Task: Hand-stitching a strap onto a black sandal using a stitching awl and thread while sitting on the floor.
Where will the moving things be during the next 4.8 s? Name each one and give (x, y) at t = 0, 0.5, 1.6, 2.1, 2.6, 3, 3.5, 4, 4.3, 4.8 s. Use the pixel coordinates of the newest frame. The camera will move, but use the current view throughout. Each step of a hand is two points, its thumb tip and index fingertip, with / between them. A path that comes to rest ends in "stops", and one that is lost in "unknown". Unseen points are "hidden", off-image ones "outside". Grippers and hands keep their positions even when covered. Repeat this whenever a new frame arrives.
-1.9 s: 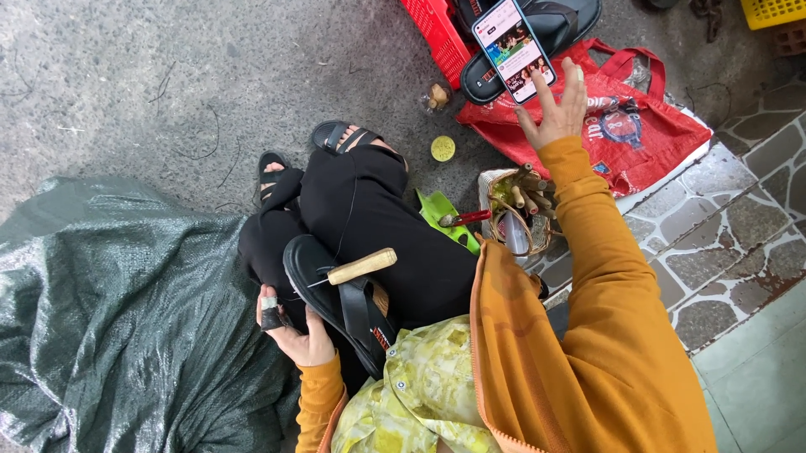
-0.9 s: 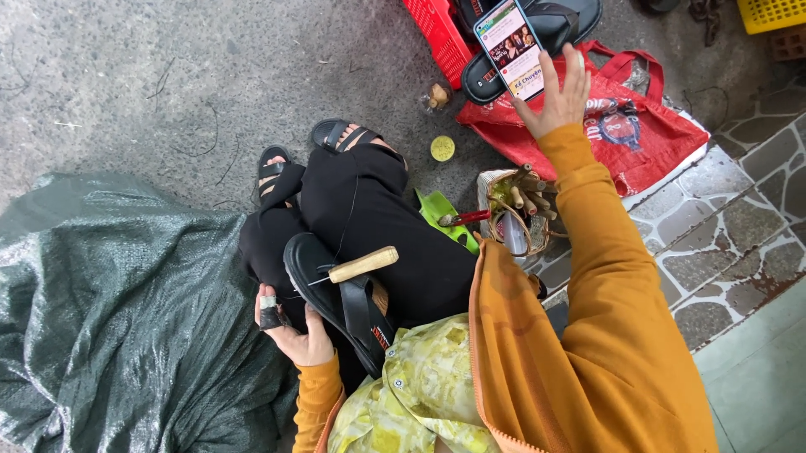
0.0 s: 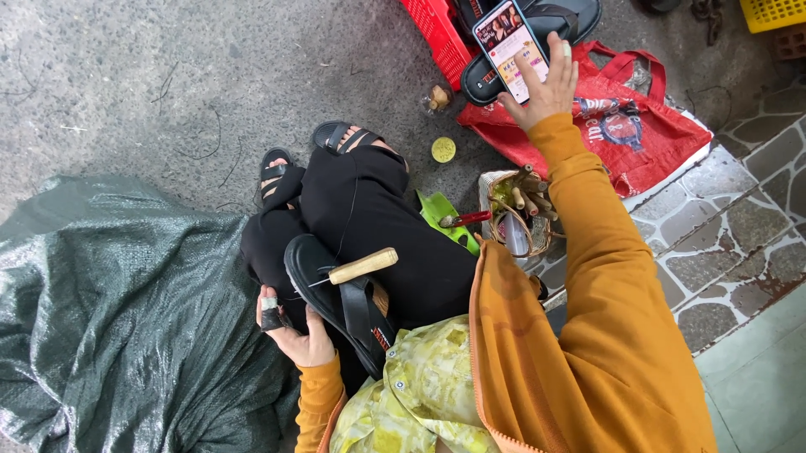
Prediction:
smartphone in light blue case: (513, 52) (513, 52) (501, 55) (373, 97) (162, 179) (167, 174) (181, 154) (176, 143) stops
left hand: (311, 310)/(269, 292) (311, 310)/(268, 292) (251, 308)/(225, 298) (230, 295)/(200, 281) (161, 241)/(167, 197) (119, 201)/(142, 184) (147, 177)/(153, 157) (126, 198)/(130, 158) (141, 188)/(136, 156) (151, 187)/(145, 159)
right hand: (504, 96)/(520, 53) (510, 104)/(530, 62) (502, 98)/(525, 48) (412, 141)/(413, 92) (224, 252)/(190, 167) (228, 203)/(178, 132) (184, 163)/(166, 129) (193, 133)/(176, 117) (198, 153)/(177, 120) (191, 129)/(181, 128)

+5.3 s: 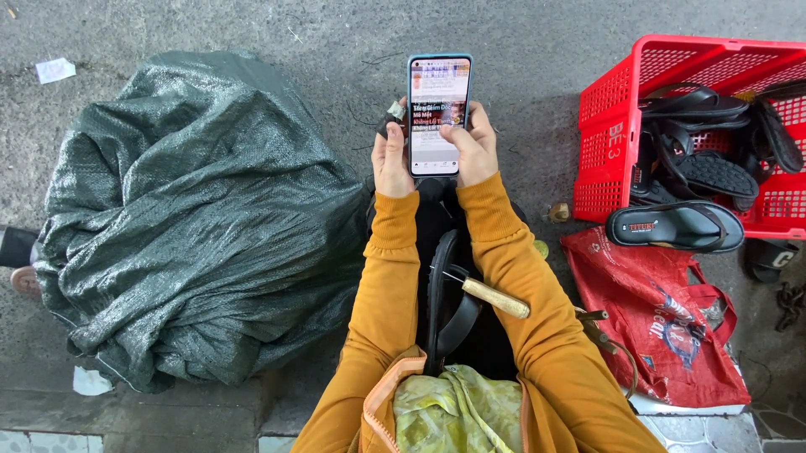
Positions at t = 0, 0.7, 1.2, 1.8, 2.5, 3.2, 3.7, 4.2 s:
right hand: (441, 128)/(449, 110) (445, 157)/(449, 114) (449, 145)/(450, 111) (433, 142)/(446, 111) (443, 136)/(448, 114) (442, 136)/(446, 115) (441, 150)/(446, 114) (427, 149)/(441, 113)

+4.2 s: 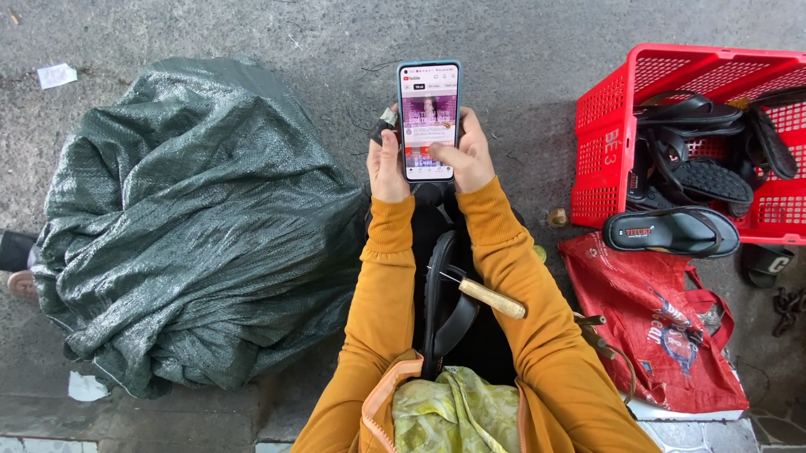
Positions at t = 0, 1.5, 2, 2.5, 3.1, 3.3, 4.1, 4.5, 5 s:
right hand: (427, 150)/(441, 114) (428, 144)/(442, 113) (435, 159)/(440, 111) (435, 154)/(440, 112) (435, 158)/(439, 113) (429, 153)/(437, 112) (431, 126)/(434, 114) (466, 111)/(436, 121) (460, 114)/(439, 120)

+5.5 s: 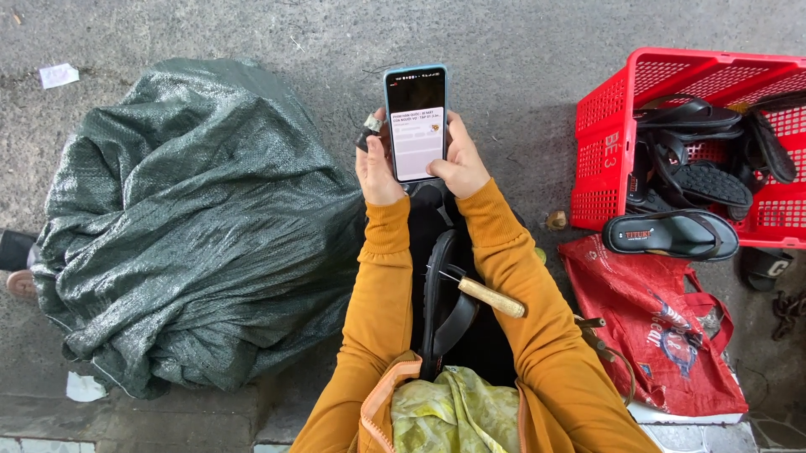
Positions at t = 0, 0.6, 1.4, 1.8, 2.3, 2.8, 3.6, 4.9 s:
right hand: (432, 168)/(432, 111) (427, 174)/(425, 112) (431, 137)/(426, 130) (430, 139)/(427, 132) (424, 146)/(426, 132) (420, 144)/(422, 132) (413, 160)/(420, 127) (430, 166)/(425, 129)

